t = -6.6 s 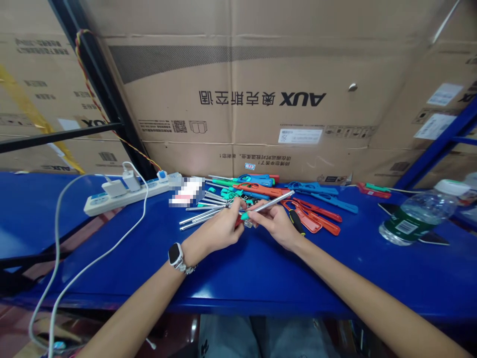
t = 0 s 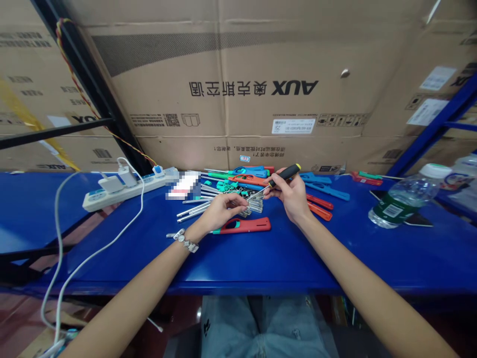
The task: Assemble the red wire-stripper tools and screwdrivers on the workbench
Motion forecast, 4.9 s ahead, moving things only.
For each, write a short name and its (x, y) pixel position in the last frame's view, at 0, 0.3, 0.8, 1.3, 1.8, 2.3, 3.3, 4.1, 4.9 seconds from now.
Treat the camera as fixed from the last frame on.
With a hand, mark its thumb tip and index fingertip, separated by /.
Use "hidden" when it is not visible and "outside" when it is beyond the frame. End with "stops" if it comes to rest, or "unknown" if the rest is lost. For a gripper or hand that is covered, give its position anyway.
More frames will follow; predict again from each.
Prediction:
black and yellow screwdriver: (276, 182) (273, 183) (270, 184) (270, 185) (274, 186) (278, 185) (268, 188) (263, 185) (258, 185)
left hand: (248, 208)/(248, 206) (250, 212)/(251, 197) (249, 212)/(252, 200) (250, 210)/(252, 200) (258, 215)/(256, 201) (255, 226)/(247, 220) (250, 224)/(243, 219) (271, 179)/(268, 175) (270, 175)/(272, 173)
right hand: (271, 174)/(279, 174) (267, 177)/(273, 176) (262, 180)/(269, 179) (258, 182)/(269, 180) (260, 182)/(269, 179) (263, 179)/(270, 176) (253, 188)/(261, 180) (246, 195)/(252, 193) (252, 194)/(257, 199)

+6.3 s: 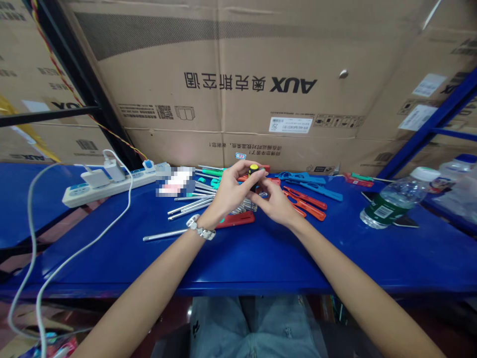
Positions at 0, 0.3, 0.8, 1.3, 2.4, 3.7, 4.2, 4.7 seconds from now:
black and yellow screwdriver: (253, 182) (256, 182) (257, 182) (254, 184) (253, 185) (253, 185) (256, 188) (272, 205)
left hand: (267, 171)/(263, 170) (270, 174)/(257, 167) (273, 177)/(263, 167) (255, 171)/(259, 171) (252, 220)/(249, 218) stops
right hand: (244, 194)/(247, 190) (247, 191)/(258, 197) (248, 191)/(250, 193) (248, 193)/(251, 198) (249, 192)/(248, 193) (248, 194)/(246, 192) (243, 199)/(255, 196) (264, 201)/(274, 210)

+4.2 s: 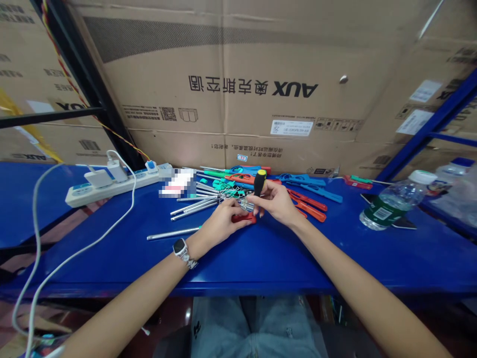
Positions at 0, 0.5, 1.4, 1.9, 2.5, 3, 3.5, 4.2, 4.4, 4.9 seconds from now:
red utility lighter with metal tube: (227, 222) (230, 221) (242, 172) (241, 163) (248, 161) (250, 160) (234, 164) stops
black and yellow screwdriver: (259, 189) (274, 206) (273, 217) stops
red plastic casing half: hidden hidden hidden hidden (266, 169) (268, 166) (280, 155) (274, 157) (274, 159) (271, 166)
pair of orange casing halves: (251, 180) (251, 180) (251, 180) (251, 180) (251, 180) (251, 180) (251, 180) (254, 172) (255, 172) (256, 191)
left hand: (253, 221)/(253, 218) (255, 222)/(253, 218) (236, 178)/(240, 167) (233, 166)/(237, 166) (244, 168)/(244, 162) (244, 168)/(244, 163) (247, 185)/(246, 167) (244, 171)/(251, 163) (247, 173)/(252, 167) (242, 190)/(243, 186)
right hand: (246, 199)/(258, 196) (266, 202)/(276, 211) (250, 183)/(247, 172) (255, 166)/(254, 162) (268, 174)/(266, 167) (272, 167)/(272, 164) (291, 161)/(301, 159) (282, 166)/(291, 167) (282, 169)/(291, 171) (281, 177)/(291, 178)

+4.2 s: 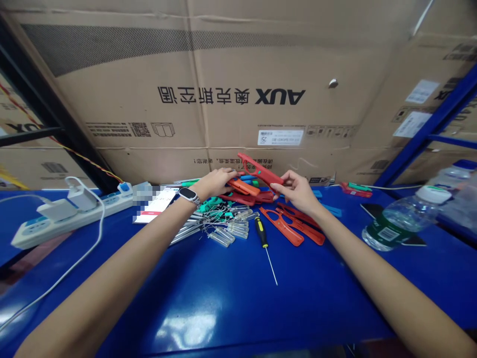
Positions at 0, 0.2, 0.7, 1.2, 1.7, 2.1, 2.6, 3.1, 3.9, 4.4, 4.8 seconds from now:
red plastic casing half: (262, 173) (261, 176) (258, 186) (237, 224) (231, 196) (238, 188) (239, 179) (234, 173) (241, 183) (238, 190) (232, 194)
pair of orange casing halves: (243, 188) (244, 188) (244, 212) (230, 269) (226, 269) stops
red lighter casing with inner parts: hidden hidden hidden hidden hidden (241, 201) (241, 201) (240, 193) (285, 181) (265, 175) (256, 180)
blue plastic lighter casing: (239, 191) (239, 191) (239, 191) (239, 191) (239, 194) (240, 196) (238, 188) (237, 181) (242, 193) (245, 202) (243, 205)
left hand: (232, 187)/(239, 177) (235, 190)/(240, 182) (227, 214)/(229, 208) (230, 271)/(224, 242) (222, 206)/(225, 198) (227, 202)/(232, 186) (229, 193)/(232, 177) (227, 188)/(228, 175) (240, 199)/(235, 182) (243, 208)/(239, 178) (224, 184)/(226, 167)
right hand: (270, 184)/(282, 184) (271, 189)/(282, 188) (270, 201)/(282, 198) (253, 236)/(265, 229) (249, 200)/(249, 196) (254, 193)/(248, 181) (258, 192)/(254, 180) (254, 200)/(254, 182) (292, 188)/(292, 183) (268, 185)/(267, 176) (262, 194)/(259, 183)

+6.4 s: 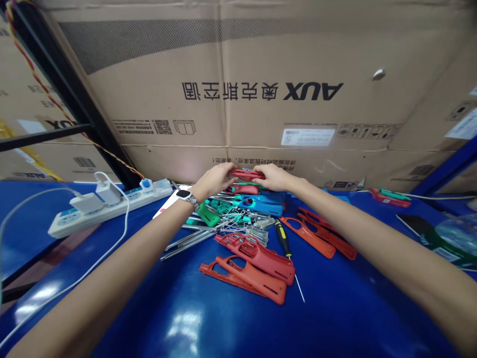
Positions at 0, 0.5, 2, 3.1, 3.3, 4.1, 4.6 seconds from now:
red utility lighter with metal tube: hidden hidden (239, 175) (243, 174) (243, 173) (233, 186) (237, 190)
red plastic casing half: (247, 174) (265, 174) (261, 172) (266, 171) (265, 170) (259, 181) (235, 179)
blue utility lighter with metal tube: hidden hidden (251, 170) (257, 169) (256, 168) (253, 186) hidden
left hand: (236, 180)/(237, 173) (234, 190)/(236, 184) (233, 173)/(229, 167) unknown
right hand: (254, 181)/(252, 179) (266, 184)/(267, 180) (261, 187)/(265, 184) (265, 188)/(269, 182) (265, 187)/(268, 182) (265, 193)/(268, 187) (251, 201)/(251, 185)

